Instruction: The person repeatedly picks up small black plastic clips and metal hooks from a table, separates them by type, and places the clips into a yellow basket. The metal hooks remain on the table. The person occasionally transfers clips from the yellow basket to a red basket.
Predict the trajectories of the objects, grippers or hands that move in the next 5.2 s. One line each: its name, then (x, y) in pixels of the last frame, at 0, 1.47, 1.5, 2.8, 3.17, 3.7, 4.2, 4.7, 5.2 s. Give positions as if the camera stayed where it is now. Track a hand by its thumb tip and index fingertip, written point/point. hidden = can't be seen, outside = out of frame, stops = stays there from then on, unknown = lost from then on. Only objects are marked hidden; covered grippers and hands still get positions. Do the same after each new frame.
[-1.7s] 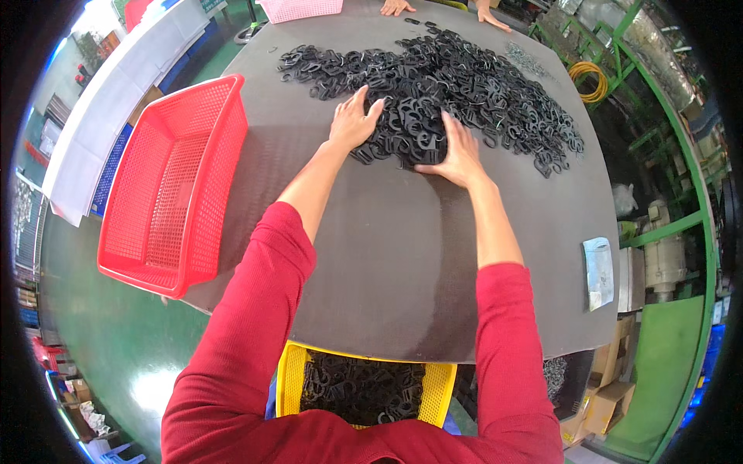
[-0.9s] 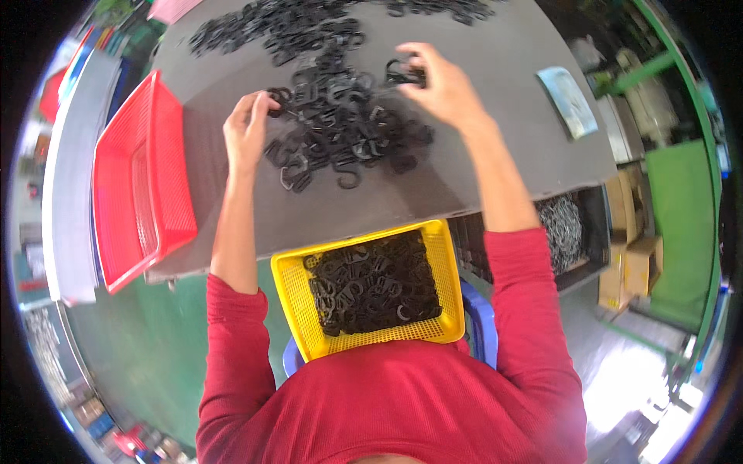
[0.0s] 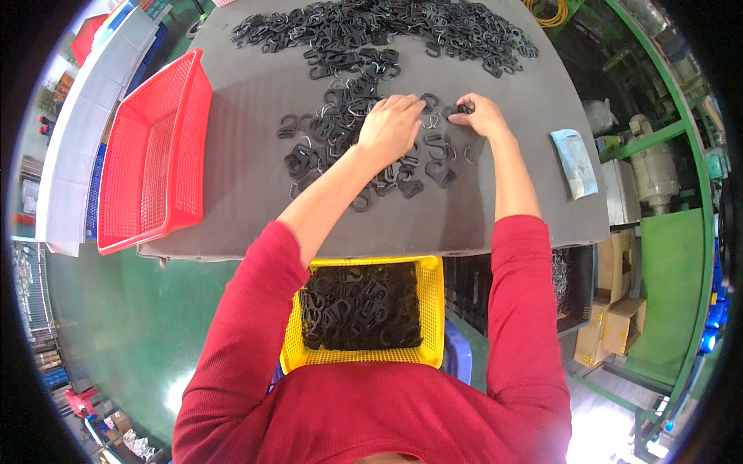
bunch of black plastic clips: (354, 145) (339, 161) (342, 157) (308, 145) (308, 145) (308, 145) (317, 139) (324, 137) (324, 137)
handful of black plastic clips: hidden (403, 178) (403, 176) (449, 157) (404, 165) (398, 249) hidden hidden hidden
left hand: (422, 125)/(424, 109) (369, 212)/(368, 183) (373, 205)/(372, 174) (364, 245)/(364, 234) (389, 182)/(392, 158) (396, 155)/(399, 130) (297, 150)/(288, 130) (273, 191)/(270, 182) (297, 193)/(294, 175)
right hand: (452, 117)/(462, 103) (397, 202)/(411, 172) (397, 194)/(412, 164) (449, 164)/(441, 140) (417, 176)/(402, 149) (405, 252)/(392, 251) (345, 189)/(339, 176) (340, 206)/(340, 184) (367, 191)/(346, 178)

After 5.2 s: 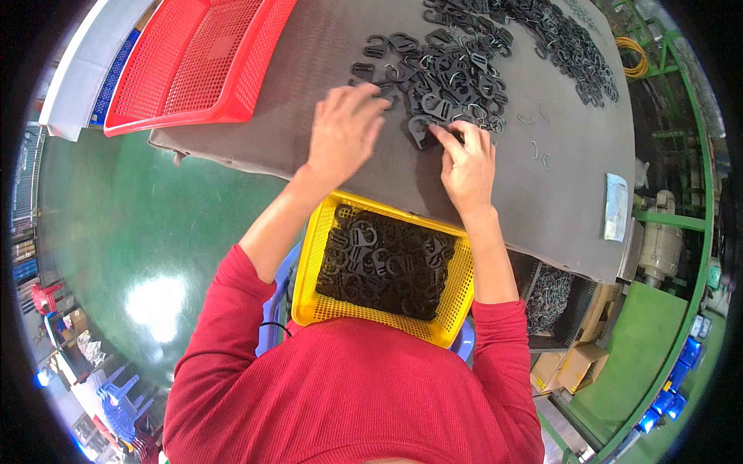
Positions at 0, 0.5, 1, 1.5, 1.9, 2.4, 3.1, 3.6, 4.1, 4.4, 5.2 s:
bunch of black plastic clips: (447, 84) (447, 78) (445, 70) (448, 71) (448, 71) (465, 103) (473, 107) (473, 107) (473, 107) (477, 104) (482, 106)
handful of black plastic clips: hidden hidden hidden hidden (373, 45) (386, 38) (386, 30) (372, 78) (382, 113) hidden hidden
left hand: (381, 124)/(386, 104) (394, 129)/(400, 106) (369, 82)/(368, 61) (396, 135)/(415, 114) (389, 97)/(392, 83) (382, 45)/(382, 41) (399, 40)/(394, 36) (375, 98)/(363, 64) (385, 130)/(386, 114) (449, 132)/(457, 115) (453, 98)/(426, 77)
right hand: (449, 151)/(436, 130) (439, 130)/(432, 102) (428, 97)/(434, 88) (433, 129)/(430, 124) (429, 158)/(426, 138) (467, 96)/(470, 80) (463, 35)/(450, 41) (422, 77)/(435, 70) (441, 238)/(438, 217) (497, 102)/(508, 100) (521, 96)/(523, 111)

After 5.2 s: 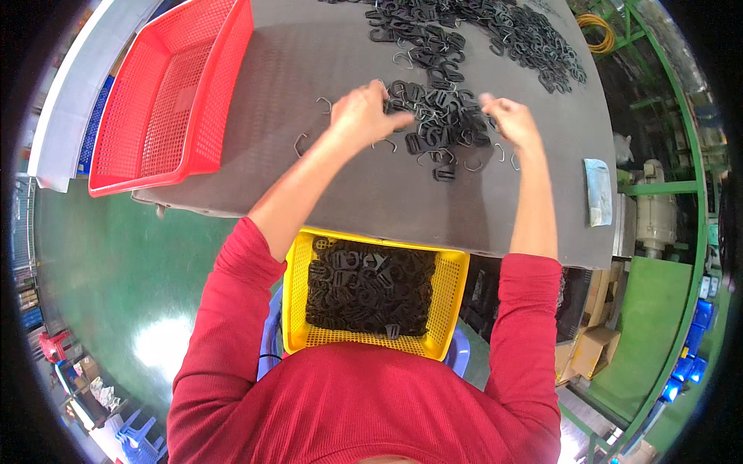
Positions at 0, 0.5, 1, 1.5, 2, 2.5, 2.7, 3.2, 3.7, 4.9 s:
bunch of black plastic clips: (439, 118) (438, 122) (437, 122) (465, 116) (428, 125) stops
handful of black plastic clips: hidden hidden hidden hidden (394, 61) (429, 70) (398, 51) (401, 86) (355, 140) hidden
handful of black plastic clips: hidden hidden hidden hidden (475, 71) (488, 84) (520, 114) (517, 111) (546, 133) (460, 235)
left hand: (408, 116)/(379, 100) (414, 149)/(403, 126) (391, 204)/(384, 188) (457, 113)/(454, 100) (408, 32)/(401, 53) (429, 76)/(420, 69) (408, 41)/(417, 40) (398, 98)/(388, 84) (393, 137)/(382, 140) (403, 230)/(405, 224)
right hand: (479, 100)/(485, 114) (458, 139)/(456, 120) (438, 214)/(435, 191) (474, 114)/(478, 95) (482, 61)/(473, 63) (474, 71)/(472, 74) (508, 94)/(505, 89) (504, 104)/(511, 102) (547, 124)/(547, 125) (451, 252)/(459, 234)

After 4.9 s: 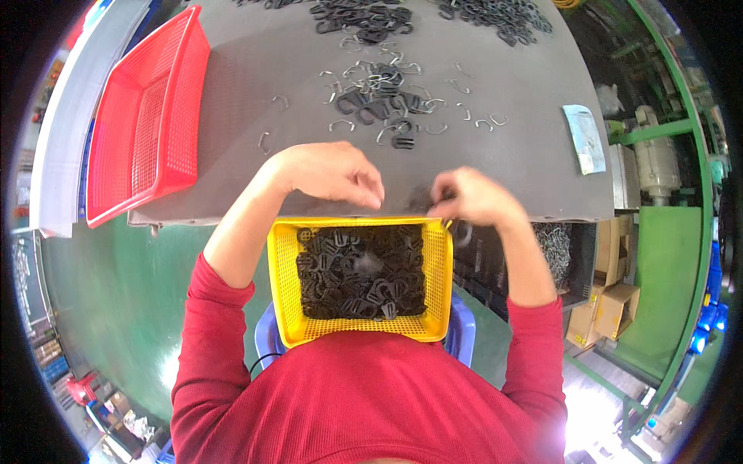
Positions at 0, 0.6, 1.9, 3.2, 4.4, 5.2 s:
bunch of black plastic clips: (381, 102) (394, 105) (389, 101) (400, 109) hidden hidden
bunch of metal hooks: (377, 84) (377, 84) (377, 84) (377, 84) (375, 89) (383, 111)
left hand: (373, 203)/(377, 198) (383, 92)/(387, 81) (329, 65)/(331, 80) (385, 119)/(365, 107) (328, 85)/(305, 57) (371, 102)/(376, 71)
right hand: (432, 221)/(439, 202) (415, 136)/(413, 119) (398, 77)/(408, 68) (419, 114)/(425, 100) (409, 74)/(425, 50) (375, 102)/(392, 74)

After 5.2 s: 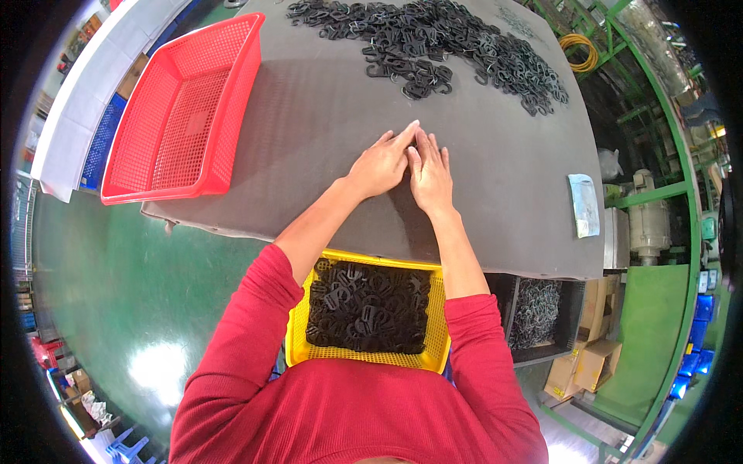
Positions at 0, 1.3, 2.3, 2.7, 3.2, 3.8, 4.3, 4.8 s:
bunch of metal hooks: (412, 162) (539, 308) hidden hidden hidden hidden hidden hidden
bunch of black clips and hooks: (409, 72) (409, 72) (401, 84) (406, 144) (408, 136) (389, 128) (385, 127) (400, 126)
handful of black plastic clips: hidden hidden hidden (444, 126) (492, 155) (501, 163) (491, 184) (483, 195)
left hand: (405, 153)/(413, 125) (318, 102)/(320, 95) (400, 55)/(390, 44) (387, 108)/(387, 99) (405, 179)/(417, 158) (441, 216)/(453, 198) (437, 145)/(439, 131) (433, 125)/(427, 126)
right hand: (409, 154)/(426, 130) (560, 295)/(568, 289) (398, 69)/(422, 52) (441, 131)/(442, 110) (492, 148)/(484, 142) (499, 159)/(498, 145) (489, 169)/(492, 169) (471, 194)/(475, 192)

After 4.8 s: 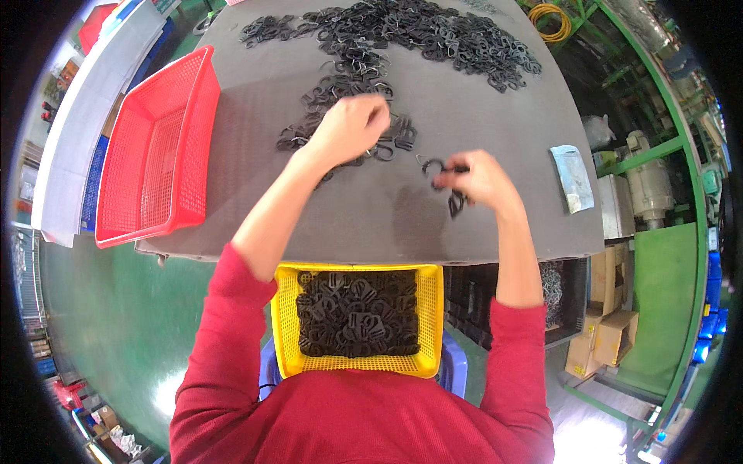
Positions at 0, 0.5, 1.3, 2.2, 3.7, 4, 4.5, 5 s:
bunch of black clips and hooks: (342, 130) (329, 118) (306, 121) (280, 116) (280, 116) (308, 118) (316, 121) (308, 120)
left hand: (379, 120)/(374, 122) (355, 168)/(361, 148) (348, 91)/(349, 81) (339, 207)/(353, 210) (354, 275)/(358, 256) (334, 81)/(323, 76) (319, 64)/(320, 63) (302, 67)/(302, 70)
right hand: (436, 184)/(442, 181) (371, 124)/(376, 101) (432, 88)/(425, 96) (397, 212)/(396, 202) (405, 241)/(398, 213) (373, 95)/(385, 79) (406, 90)/(405, 86) (358, 93)/(369, 84)

